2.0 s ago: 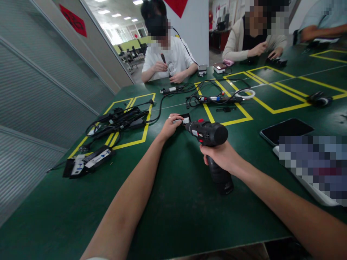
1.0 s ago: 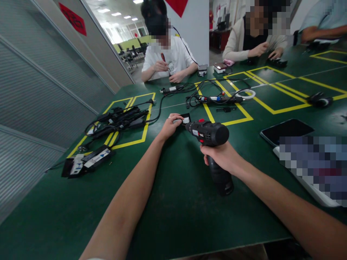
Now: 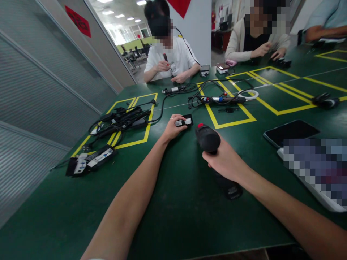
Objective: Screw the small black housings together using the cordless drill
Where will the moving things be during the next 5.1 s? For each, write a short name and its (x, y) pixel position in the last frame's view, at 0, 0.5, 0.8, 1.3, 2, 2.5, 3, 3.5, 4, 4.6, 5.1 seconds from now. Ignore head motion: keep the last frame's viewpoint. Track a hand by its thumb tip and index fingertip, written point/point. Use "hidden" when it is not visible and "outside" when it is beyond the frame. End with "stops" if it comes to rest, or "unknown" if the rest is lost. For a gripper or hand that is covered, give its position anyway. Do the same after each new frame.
black and red cordless drill: (217, 159) (203, 164) (203, 166) (202, 169) (202, 172) stops
left hand: (187, 127)/(186, 120) (188, 127)/(187, 120) (188, 127)/(187, 120) (187, 127)/(188, 120) (188, 127)/(187, 119) (188, 128)/(189, 120) (187, 128)/(188, 119) (187, 128)/(187, 118) (187, 128)/(187, 119) (194, 130)/(191, 115) (188, 126)/(187, 117)
right hand: (205, 152)/(205, 135) (200, 171)/(201, 143) (198, 171)/(201, 144) (197, 164)/(200, 146) (202, 130)/(192, 124) (199, 122)/(193, 120) (198, 121)/(192, 119) (195, 124)/(188, 121) (196, 123)/(190, 120) (198, 120)/(194, 112) (200, 114)/(198, 115)

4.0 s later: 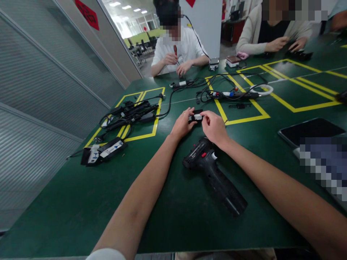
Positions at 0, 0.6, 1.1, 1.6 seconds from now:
left hand: (195, 124)/(195, 114) (203, 125)/(200, 109) (196, 121)/(195, 112) (196, 118)/(195, 114)
right hand: (206, 118)/(199, 115) (208, 115)/(203, 106) (211, 109)/(208, 110) (211, 111)/(205, 113)

